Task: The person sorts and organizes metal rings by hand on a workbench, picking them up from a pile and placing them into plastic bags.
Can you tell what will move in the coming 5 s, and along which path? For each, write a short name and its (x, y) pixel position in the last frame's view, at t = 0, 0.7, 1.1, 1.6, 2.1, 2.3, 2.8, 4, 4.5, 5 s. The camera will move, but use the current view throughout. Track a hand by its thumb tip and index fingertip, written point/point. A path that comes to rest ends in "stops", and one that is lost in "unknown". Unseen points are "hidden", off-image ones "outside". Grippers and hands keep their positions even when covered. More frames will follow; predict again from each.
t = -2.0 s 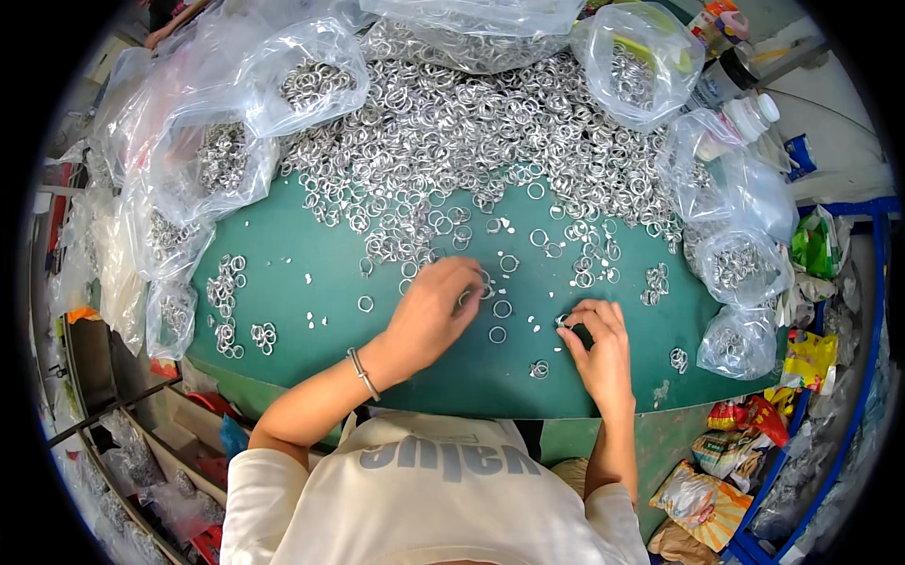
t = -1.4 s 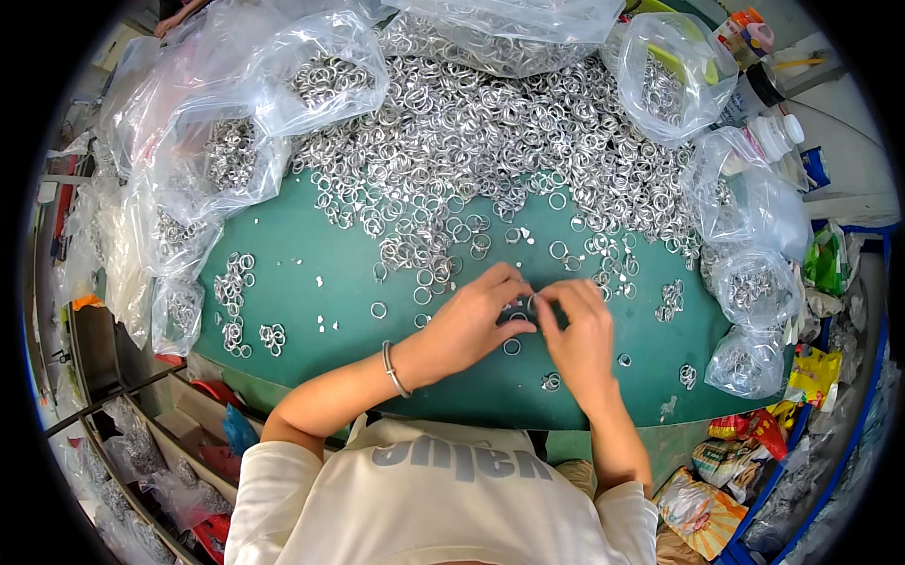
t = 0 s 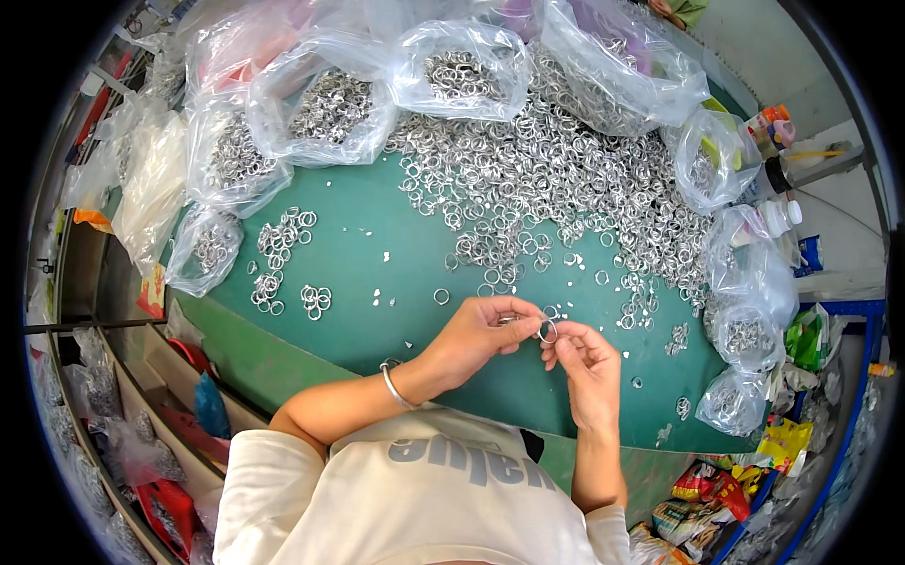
few silver rings: (526, 325) (508, 335) (552, 354) (563, 349) (568, 362) (564, 348) (555, 303) (591, 106) hidden hidden
left hand: (534, 323)/(543, 322) (532, 347)/(542, 332) (561, 363)/(568, 349) (566, 353)/(570, 346) (567, 369)/(575, 361) (565, 354)/(572, 347) (565, 314)/(571, 305) (588, 59)/(621, 88) (379, 283)/(392, 257) (265, 287)/(268, 269)
right hand: (557, 339)/(550, 326) (591, 369)/(600, 363) (575, 379)/(581, 375) (601, 364)/(585, 360) (591, 367)/(577, 365) (642, 363)/(620, 362) (601, 374)/(604, 366) (600, 356)/(601, 348) (541, 368)/(538, 359) (474, 368)/(471, 356)

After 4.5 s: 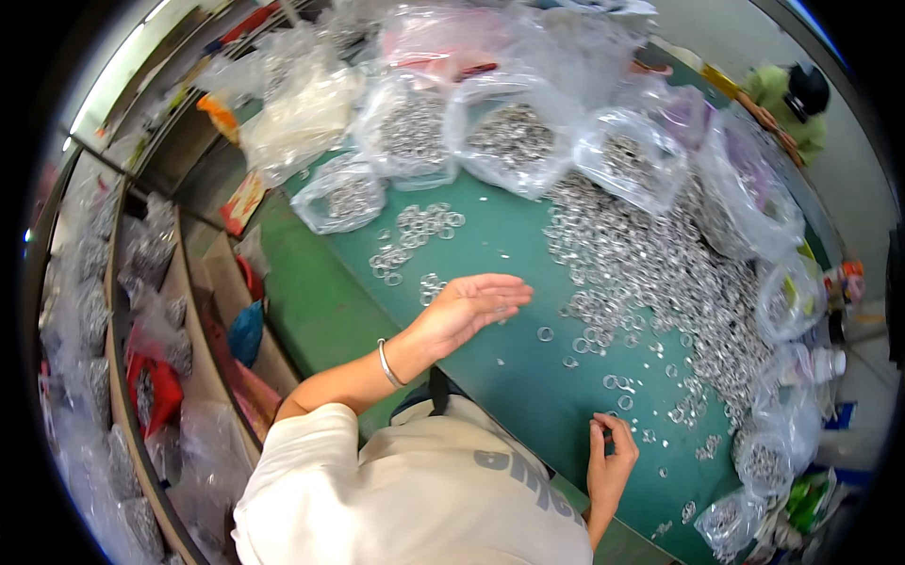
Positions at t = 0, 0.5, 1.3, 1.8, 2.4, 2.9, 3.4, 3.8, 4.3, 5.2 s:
bunch of silver rings: (387, 263) (401, 258) (417, 278) (390, 284) (366, 293) (343, 203) hidden hidden hidden hidden
left hand: (504, 299)/(521, 284) (385, 256)/(395, 243) (430, 286)/(415, 260) (363, 290)/(353, 272) (365, 281)/(368, 265) (332, 189)/(341, 180) (325, 190)/(316, 184) (313, 163)/(309, 159) (323, 174)/(328, 196) (349, 179)/(344, 169)
right hand: (596, 426)/(597, 417) (543, 405)/(545, 394) (464, 319)/(467, 297) (394, 296)/(397, 267) (358, 293)/(362, 268) (391, 248)/(409, 224) (399, 194)/(406, 206) (387, 173)/(392, 177) (397, 172)/(392, 171) (355, 249)/(358, 236)

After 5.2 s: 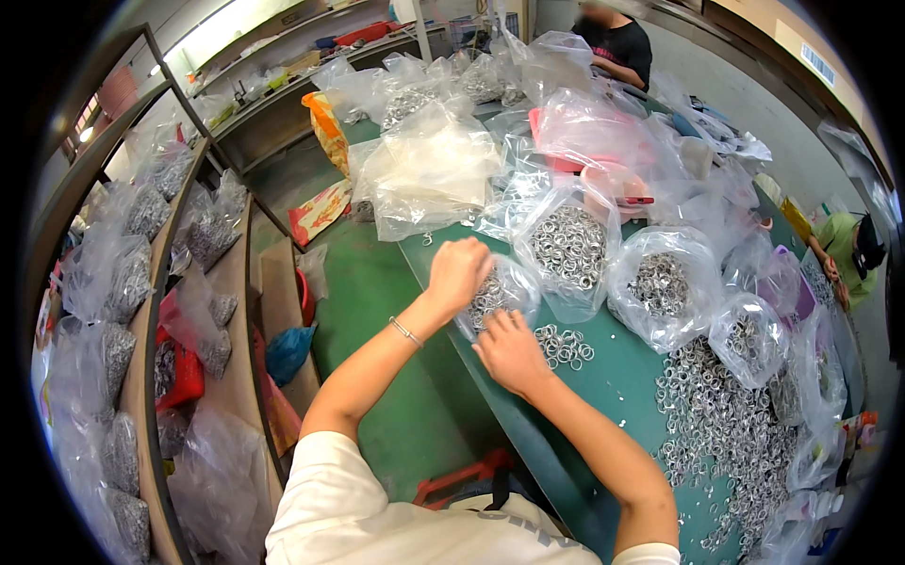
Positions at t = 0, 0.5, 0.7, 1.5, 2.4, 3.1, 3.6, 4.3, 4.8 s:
larger bunch of silver rings: (564, 346) (563, 347) (567, 346) (509, 389) (585, 243) hidden hidden hidden hidden
small bunch of silver rings: (587, 427) (587, 427) (587, 427) (587, 427) (587, 427) (557, 443) (495, 490) (748, 331) hidden
left hand: (488, 268)/(485, 256) (538, 379)/(550, 346) (553, 361)/(547, 323) (475, 391)/(462, 366) (558, 221)/(557, 209) (522, 467)/(534, 499) (522, 482)/(510, 498) (748, 338)/(753, 323) (621, 474)/(645, 460)
right hand: (478, 347)/(485, 334) (558, 369)/(570, 346) (580, 340)/(591, 323) (504, 385)/(500, 372) (620, 233)/(592, 230) (525, 473)/(541, 442) (542, 498)/(540, 482) (645, 506)/(653, 497) (619, 497)/(627, 491)

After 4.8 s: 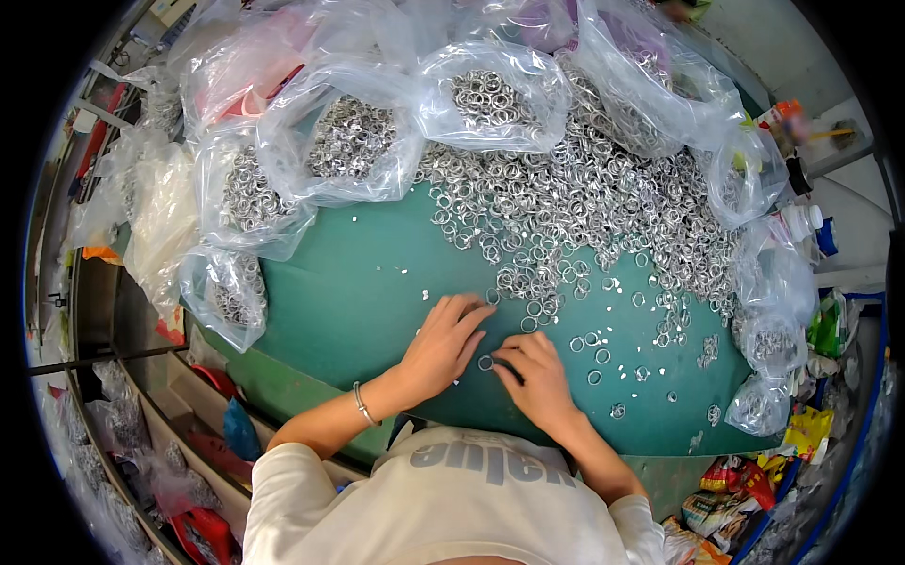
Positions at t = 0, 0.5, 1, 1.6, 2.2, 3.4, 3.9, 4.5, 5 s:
handful of silver rings: hidden hidden hidden hidden hidden (551, 293) (527, 309) (625, 351) (579, 335)
left hand: (479, 340)/(492, 310) (503, 315)/(519, 298) (489, 290)/(495, 253) (466, 259)/(473, 242) (453, 269)/(478, 230) (472, 260)/(481, 244) (517, 303)/(534, 280) (520, 262)/(523, 247) (556, 291)/(569, 270)
right hand: (500, 363)/(504, 352) (547, 322)/(545, 298) (596, 325)/(605, 296) (526, 341)/(529, 319) (510, 288)/(519, 283) (536, 294)/(528, 280) (530, 283)/(513, 282) (623, 317)/(604, 319) (586, 297)/(572, 305)

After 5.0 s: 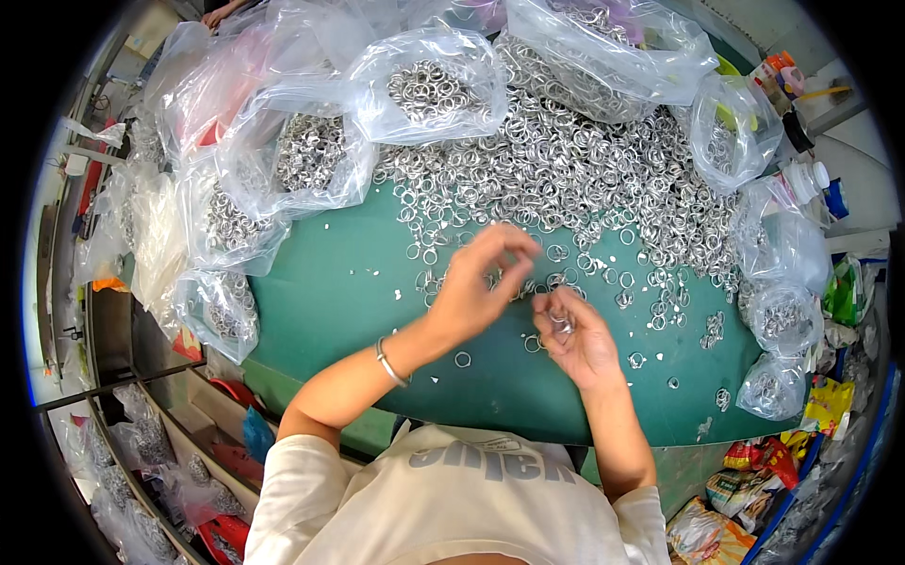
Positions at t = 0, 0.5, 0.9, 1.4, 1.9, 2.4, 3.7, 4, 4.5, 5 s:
handful of silver rings: (561, 325) (601, 317) (629, 311) (659, 304) (681, 320) (702, 336) (652, 324) (753, 125) (424, 80) hidden
left hand: (530, 280)/(541, 257) (503, 247)/(499, 240) (563, 294)/(574, 282) (613, 248)/(618, 236) (610, 274)/(600, 285) (634, 279)/(636, 275) (588, 332)/(601, 329) (550, 326)/(563, 319) (490, 324)/(503, 312) (447, 301)/(445, 266)
right hand: (566, 284)/(551, 293) (606, 347)/(594, 363) (617, 338)/(624, 328) (639, 287)/(641, 282) (683, 326)/(671, 330) (708, 313)/(703, 325) (661, 295)/(641, 293) (773, 84)/(741, 72) (427, 37)/(426, 69) (514, 295)/(510, 265)

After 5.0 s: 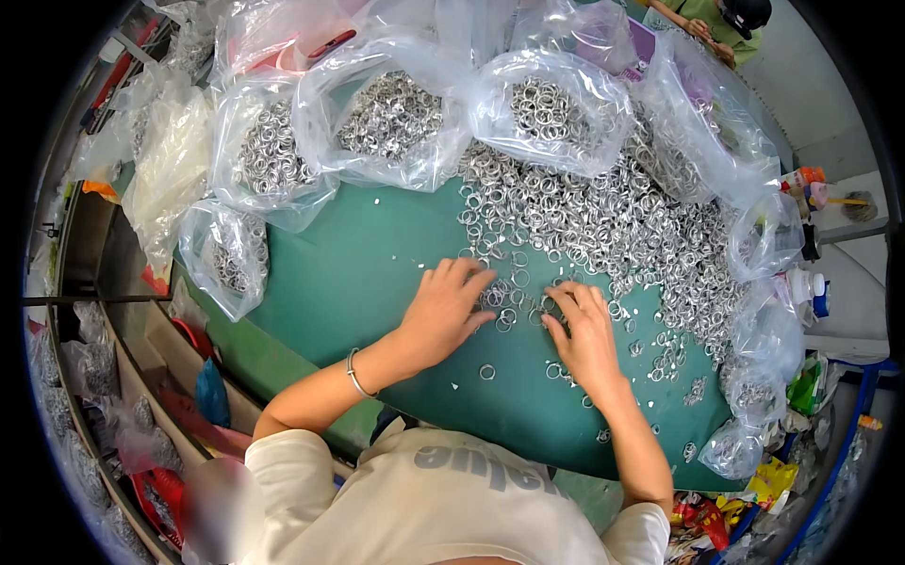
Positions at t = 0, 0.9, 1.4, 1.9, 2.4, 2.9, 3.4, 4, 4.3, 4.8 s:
left hand: (483, 310)/(494, 277) (424, 287)/(434, 264) (479, 273)/(484, 259) (480, 266)/(476, 259) (506, 307)/(519, 284) (480, 273)/(488, 241) (505, 303)/(516, 282) (527, 259)/(529, 246) (532, 266)/(539, 251) (512, 252)/(508, 241)
right hand: (546, 321)/(551, 292) (547, 324)/(549, 311) (549, 321)/(543, 302) (581, 152)/(587, 131) (575, 313)/(577, 299) (709, 312)/(720, 300) (565, 290)/(576, 283) (567, 295)/(566, 277) (552, 272)/(557, 258) (562, 255)/(563, 252)

